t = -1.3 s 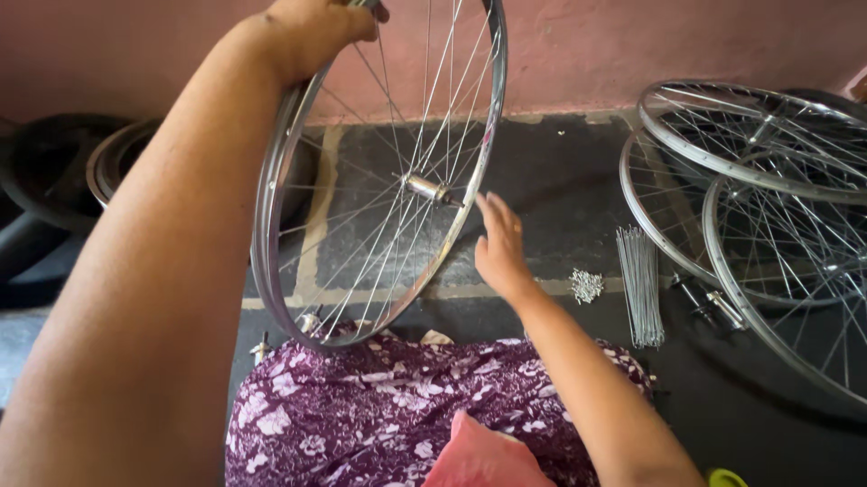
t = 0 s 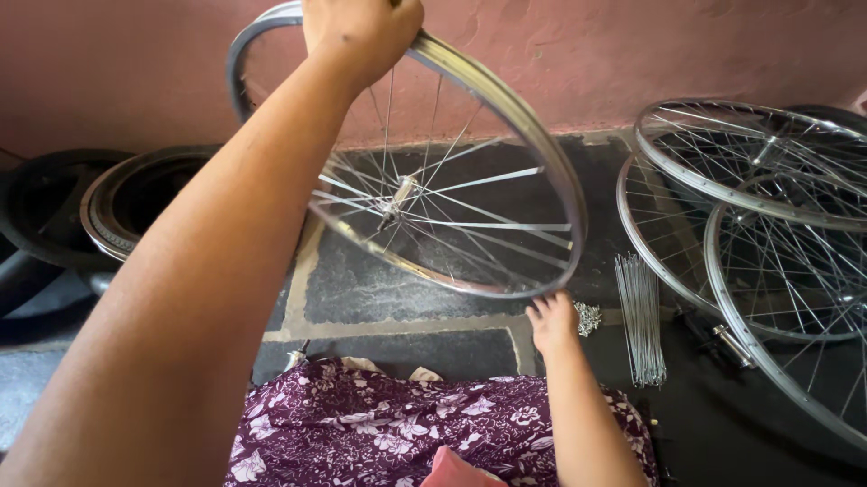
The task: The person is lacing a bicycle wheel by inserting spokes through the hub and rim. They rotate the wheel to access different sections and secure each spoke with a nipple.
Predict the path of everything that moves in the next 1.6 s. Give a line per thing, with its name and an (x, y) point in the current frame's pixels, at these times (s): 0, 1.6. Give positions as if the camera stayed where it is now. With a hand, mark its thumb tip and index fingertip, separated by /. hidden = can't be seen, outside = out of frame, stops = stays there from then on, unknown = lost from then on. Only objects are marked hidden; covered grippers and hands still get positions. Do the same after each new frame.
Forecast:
partly laced silver bicycle wheel: (404, 176) (367, 191)
left hand: (418, 14)/(399, 30) (328, 73)/(287, 32)
right hand: (558, 279)/(550, 271) (622, 335)/(657, 333)

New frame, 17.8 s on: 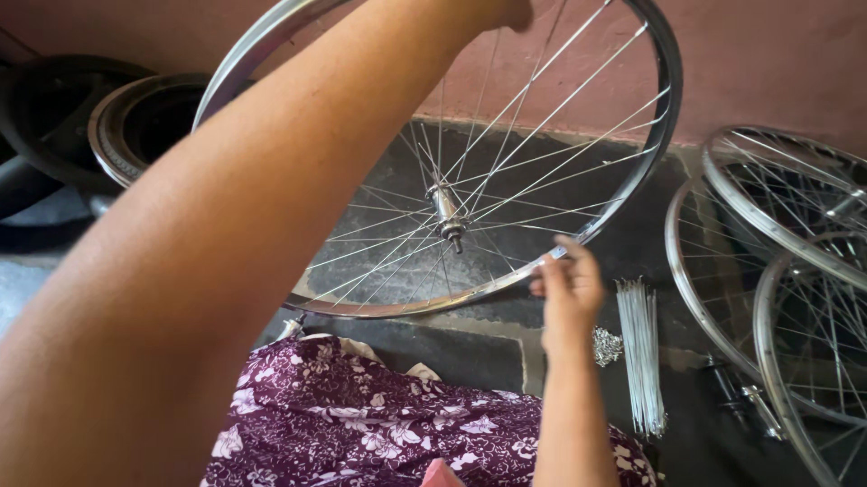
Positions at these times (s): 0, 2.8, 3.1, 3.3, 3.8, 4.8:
thin metal spoke: hidden (490, 453) (428, 405) (425, 364) (419, 302) (476, 270)
right hand: (548, 260)/(559, 241) (481, 453)/(474, 426) (424, 405)/(420, 396) (423, 366)/(417, 355) (425, 317)/(414, 299) (460, 288)/(472, 262)

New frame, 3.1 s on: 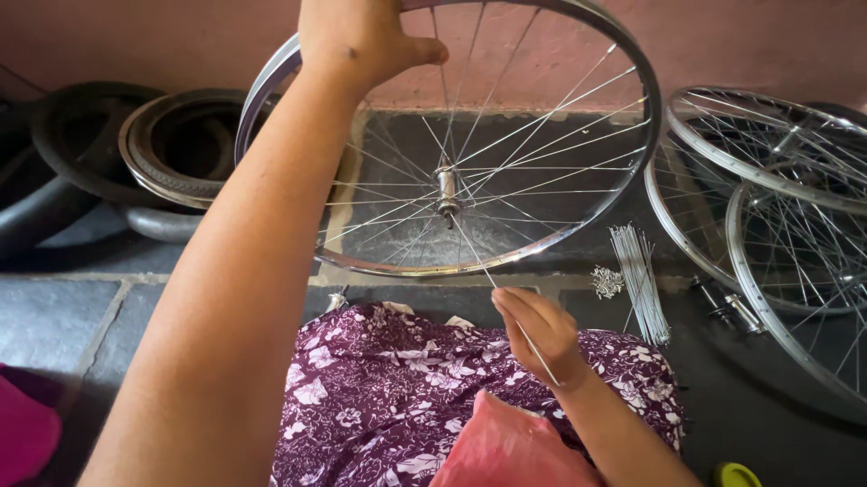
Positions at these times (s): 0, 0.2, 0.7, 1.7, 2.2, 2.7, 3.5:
partly laced silver bicycle wheel: hidden (447, 154) (447, 155) hidden hidden hidden (466, 144)
thin metal spoke: (504, 300) (493, 276) (475, 236) (512, 212) hidden hidden hidden
right hand: (499, 304)/(499, 292) (490, 281)/(488, 268) (480, 250)/(474, 232) (498, 230)/(509, 204) (629, 318)/(633, 315) (602, 292)/(606, 289) (483, 334)/(484, 314)

